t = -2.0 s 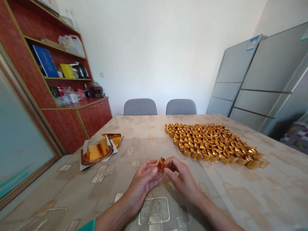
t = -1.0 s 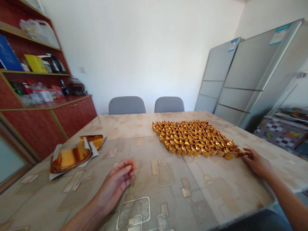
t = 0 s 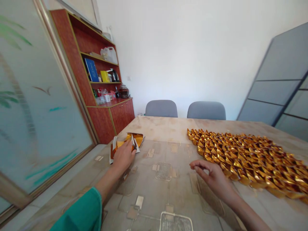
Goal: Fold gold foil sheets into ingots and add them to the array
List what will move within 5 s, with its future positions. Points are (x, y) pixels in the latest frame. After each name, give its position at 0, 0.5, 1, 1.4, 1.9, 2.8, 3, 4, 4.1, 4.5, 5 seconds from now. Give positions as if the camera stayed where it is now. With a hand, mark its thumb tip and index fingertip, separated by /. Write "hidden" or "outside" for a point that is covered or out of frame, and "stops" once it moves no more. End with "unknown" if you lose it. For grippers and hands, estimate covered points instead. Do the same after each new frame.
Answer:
gold foil sheet: (122, 145) (123, 144) (121, 146) (123, 144) (123, 143) (158, 162) (180, 182) (186, 200) (184, 192) (186, 189) (185, 188)
left hand: (134, 149)/(133, 143) (129, 153)/(130, 151) (127, 151)/(130, 151) (129, 149)/(128, 155) (127, 146)/(125, 152) (165, 185)/(171, 183) (192, 215)/(191, 206) (171, 208)/(174, 208) (173, 205)/(172, 203) (172, 188)/(179, 178) outside/(192, 198)
right hand: (195, 167)/(191, 170) (187, 177)/(185, 184) (187, 179)/(186, 187) (189, 178)/(186, 184) (189, 177)/(186, 182) (197, 174)/(179, 175) (187, 179)/(185, 185) (210, 226)/(199, 217) (204, 210)/(200, 215) (194, 185)/(196, 192) (193, 187)/(197, 193)

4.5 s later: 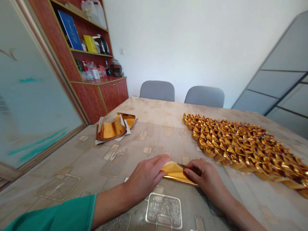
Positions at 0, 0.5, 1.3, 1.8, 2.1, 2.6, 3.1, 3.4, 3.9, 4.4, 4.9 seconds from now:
left hand: (163, 171)/(171, 162) (178, 216)/(183, 181) (170, 195)/(179, 184) (176, 220)/(181, 184) (177, 220)/(182, 182) (167, 215)/(179, 182) (157, 201)/(167, 183) (171, 205)/(173, 185) (152, 198)/(166, 192) (160, 191)/(163, 193) (157, 181)/(157, 185)
right hand: (186, 169)/(187, 175) (184, 170)/(187, 175) (186, 168)/(188, 174) (190, 165)/(188, 166) (189, 192)/(179, 185) (191, 195)/(183, 194) (187, 194)/(180, 189) (180, 199)/(177, 185) (204, 199)/(194, 193) (170, 195)/(167, 191) (173, 190)/(170, 196)

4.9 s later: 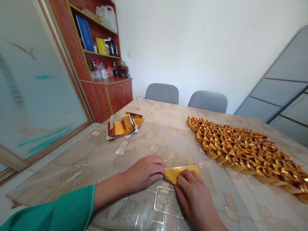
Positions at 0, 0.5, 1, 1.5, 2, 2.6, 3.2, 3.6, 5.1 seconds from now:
left hand: (164, 176)/(164, 180) (171, 183)/(165, 185) (161, 182)/(162, 184) (163, 171)/(163, 170) (166, 169)/(164, 170) (165, 170)/(163, 171) (169, 182)/(167, 183) (168, 188)/(175, 180) (164, 187)/(177, 188)
right hand: (178, 185)/(175, 191) (173, 184)/(172, 188) (174, 184)/(171, 186) (173, 176)/(173, 182) (174, 174)/(176, 182) (174, 172)/(176, 179) (175, 175)/(173, 175) (176, 180)/(172, 173) (195, 193)/(184, 187)

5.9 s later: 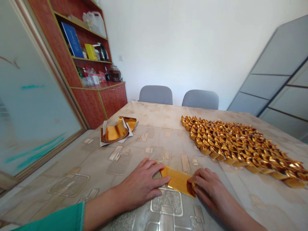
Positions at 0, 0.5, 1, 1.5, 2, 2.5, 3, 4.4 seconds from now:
gold foil sheet: (177, 180) (172, 178) (170, 177) (169, 177) (170, 177) (177, 178) (172, 184) (167, 175)
left hand: (164, 194)/(171, 180) (160, 200)/(170, 182) (158, 207)/(168, 183) (154, 204)/(164, 175) (159, 190)/(169, 181) (160, 189)/(169, 182) (162, 176)/(170, 174) (160, 192)/(158, 188)
right hand: (195, 186)/(191, 190) (173, 179)/(166, 173) (176, 179)/(166, 171) (176, 179)/(166, 171) (177, 178)/(166, 172) (196, 180)/(187, 171) (177, 179)/(169, 175) (170, 185)/(169, 190)

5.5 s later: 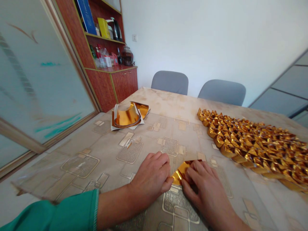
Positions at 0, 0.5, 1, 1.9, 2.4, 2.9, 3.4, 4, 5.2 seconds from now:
gold foil sheet: (180, 173) (186, 171) (190, 170) (187, 173) (188, 173) (189, 170) (192, 182) (187, 177) (189, 178)
left hand: (170, 176)/(166, 179) (181, 187)/(179, 184) (182, 185)/(178, 184) (181, 179)/(188, 169) (181, 178)/(188, 172) (178, 170)/(185, 165) (186, 189)/(183, 188) (182, 192)/(187, 190) (182, 196)/(190, 187)
right hand: (185, 180)/(187, 185) (186, 179)/(190, 183) (193, 179)/(199, 156) (188, 181)/(192, 167) (199, 164)/(197, 164) (203, 168)/(205, 175) (204, 191)/(196, 193) (194, 178)/(194, 183) (191, 174)/(193, 174)

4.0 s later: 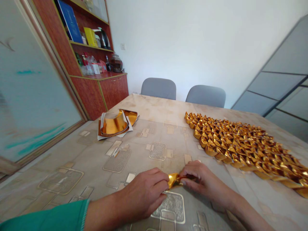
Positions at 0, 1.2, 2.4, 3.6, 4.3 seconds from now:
gold foil sheet: (173, 180) (176, 180) (174, 179) (174, 180) (184, 163)
left hand: (168, 195)/(173, 192) (169, 199)/(177, 189) (158, 207)/(177, 189) (171, 181)/(169, 176) (178, 161)/(175, 166)
right hand: (180, 180)/(180, 185) (178, 176)/(180, 176) (177, 177)/(177, 176) (182, 175)/(177, 170) (198, 154)/(197, 162)

